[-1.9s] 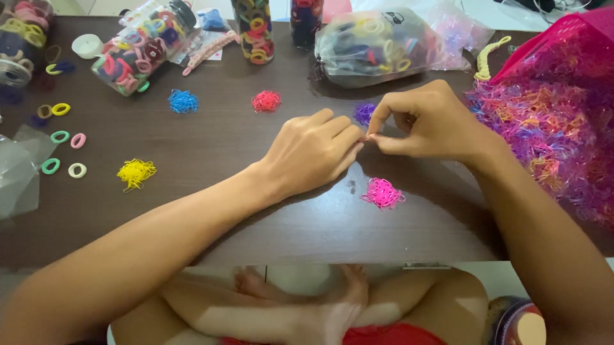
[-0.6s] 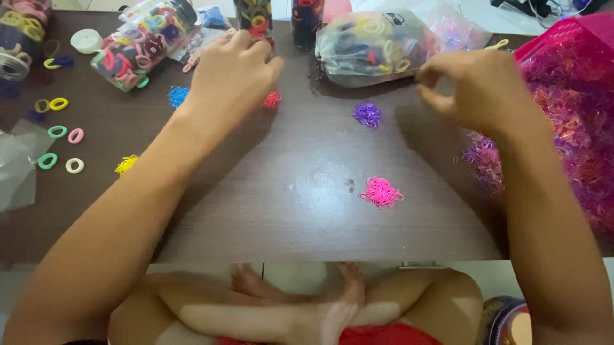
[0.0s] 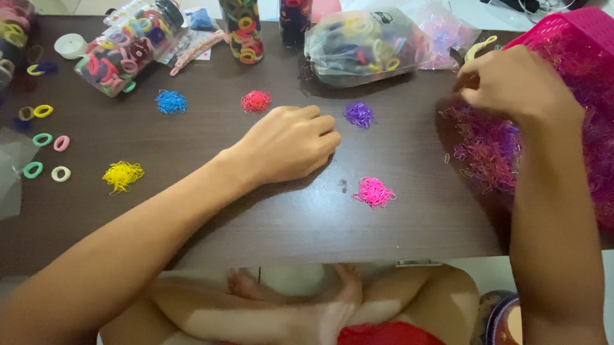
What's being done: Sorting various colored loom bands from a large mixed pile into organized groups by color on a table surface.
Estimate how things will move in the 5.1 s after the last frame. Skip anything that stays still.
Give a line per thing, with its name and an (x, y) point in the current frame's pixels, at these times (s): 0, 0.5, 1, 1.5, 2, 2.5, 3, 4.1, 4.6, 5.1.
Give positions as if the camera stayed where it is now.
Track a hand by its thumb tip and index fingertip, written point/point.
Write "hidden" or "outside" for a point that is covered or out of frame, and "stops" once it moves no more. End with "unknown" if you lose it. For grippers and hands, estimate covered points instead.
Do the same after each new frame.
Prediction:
right hand: (479, 93)/(460, 88) (477, 122)/(467, 113) (462, 110)/(454, 101) (480, 92)/(468, 86) (468, 114)/(464, 100) (472, 102)/(451, 98) (409, 101)/(401, 91) (467, 105)/(468, 97) (467, 122)/(471, 109) (436, 97)/(441, 86)

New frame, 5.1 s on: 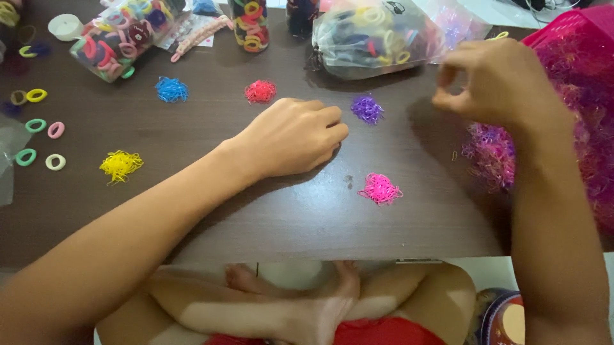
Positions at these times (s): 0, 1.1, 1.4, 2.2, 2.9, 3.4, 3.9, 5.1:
purple loom band: (434, 103) (349, 133) hidden hidden hidden hidden hidden hidden
left hand: (333, 137)/(325, 134) (343, 123)/(335, 120) (173, 89)/(167, 93) (95, 162)/(91, 155) (83, 163)/(77, 151) (88, 161)/(80, 153) (139, 180)/(127, 150) (123, 178)/(111, 148)
right hand: (446, 92)/(451, 81) (350, 136)/(364, 127) (383, 95)/(381, 77) (391, 88)/(386, 74) (475, 84)/(459, 74) (445, 101)/(445, 96) (442, 103)/(447, 93) (438, 105)/(444, 96)

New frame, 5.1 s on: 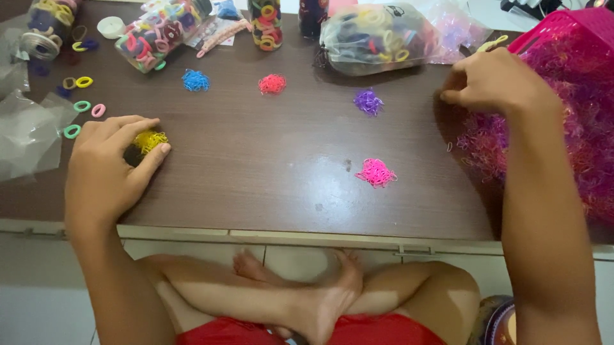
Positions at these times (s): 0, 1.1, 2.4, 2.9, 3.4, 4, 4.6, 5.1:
left hand: (161, 149)/(153, 123) (163, 146)/(154, 119) (245, 34)/(247, 17) (187, 74)/(193, 56) (256, 9)/(243, 23) (339, 116)/(338, 110) (339, 120)/(338, 111) (338, 122)/(337, 113)
right hand: (447, 98)/(453, 91) (461, 103)/(460, 95) (389, 92)/(386, 73) (396, 90)/(391, 71) (456, 69)/(451, 60) (506, 74)/(478, 70) (474, 99)/(471, 86) (471, 97)/(467, 89)

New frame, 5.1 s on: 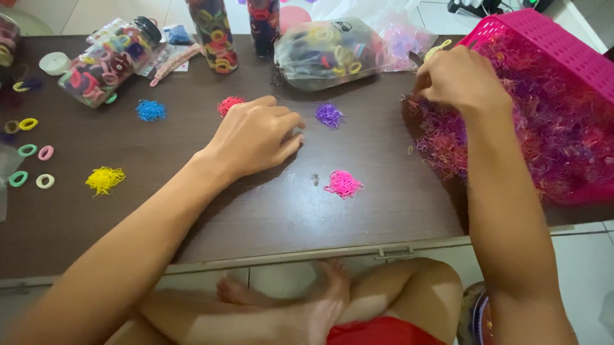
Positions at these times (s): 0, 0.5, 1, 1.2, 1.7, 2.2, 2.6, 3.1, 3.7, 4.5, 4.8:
purple loom band: hidden hidden (344, 122) (327, 140) hidden hidden hidden hidden hidden hidden hidden
left hand: (297, 135)/(295, 126) (297, 135)/(294, 126) (318, 140)/(313, 113) (324, 146)/(316, 143) (221, 97)/(223, 76) (216, 89)/(216, 87) (232, 80)/(225, 65) (241, 88)/(235, 68) (241, 89)/(232, 68) (242, 92)/(231, 73) (244, 92)/(232, 74)
right hand: (423, 97)/(418, 90) (428, 92)/(419, 90) (353, 126)/(348, 121) (335, 145)/(334, 140) (387, 78)/(379, 65) (438, 80)/(425, 75) (437, 85)/(424, 80) (424, 94)/(420, 89) (454, 78)/(450, 72) (441, 86)/(439, 84) (448, 85)/(439, 79)

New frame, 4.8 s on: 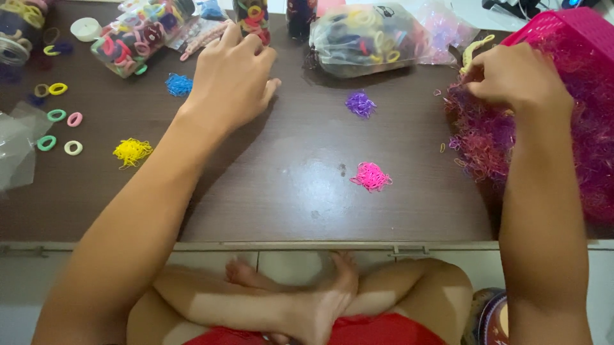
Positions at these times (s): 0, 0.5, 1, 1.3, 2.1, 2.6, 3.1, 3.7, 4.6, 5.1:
right hand: (482, 87)/(473, 80) (483, 98)/(469, 87) (474, 147)/(464, 134) (471, 142)/(466, 141) (454, 116)/(445, 102) (444, 111)/(434, 99) (448, 116)/(445, 98) (450, 108)/(455, 98) (402, 109)/(396, 102) (417, 95)/(412, 90)

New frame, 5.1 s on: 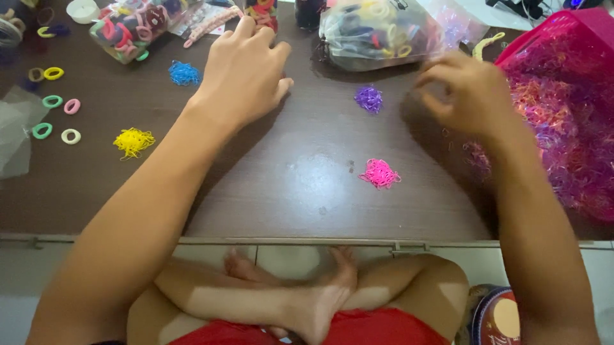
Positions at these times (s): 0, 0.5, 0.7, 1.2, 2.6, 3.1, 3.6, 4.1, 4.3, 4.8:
yellow loom band: hidden hidden hidden hidden (377, 111) (118, 121) hidden hidden hidden hidden
pink loom band: (445, 90) (445, 90) (445, 90) (445, 90) (445, 90) (445, 90) (445, 90) (445, 90) (438, 93) (402, 131)
left hand: (285, 75)/(276, 53) (287, 74)/(277, 54) (286, 63)/(278, 55) (291, 72)/(284, 63) (366, 116)/(374, 111) (109, 123)/(100, 112) (105, 138)/(102, 126) (98, 136)/(95, 126) (99, 138)/(93, 124) (104, 141)/(93, 128)
right hand: (426, 92)/(422, 86) (475, 102)/(471, 88) (459, 103)/(457, 93) (460, 103)/(465, 93) (384, 117)/(385, 101) (413, 100)/(409, 81) (478, 69)/(468, 66) (453, 90)/(449, 78) (442, 96)/(445, 87) (408, 134)/(403, 132)

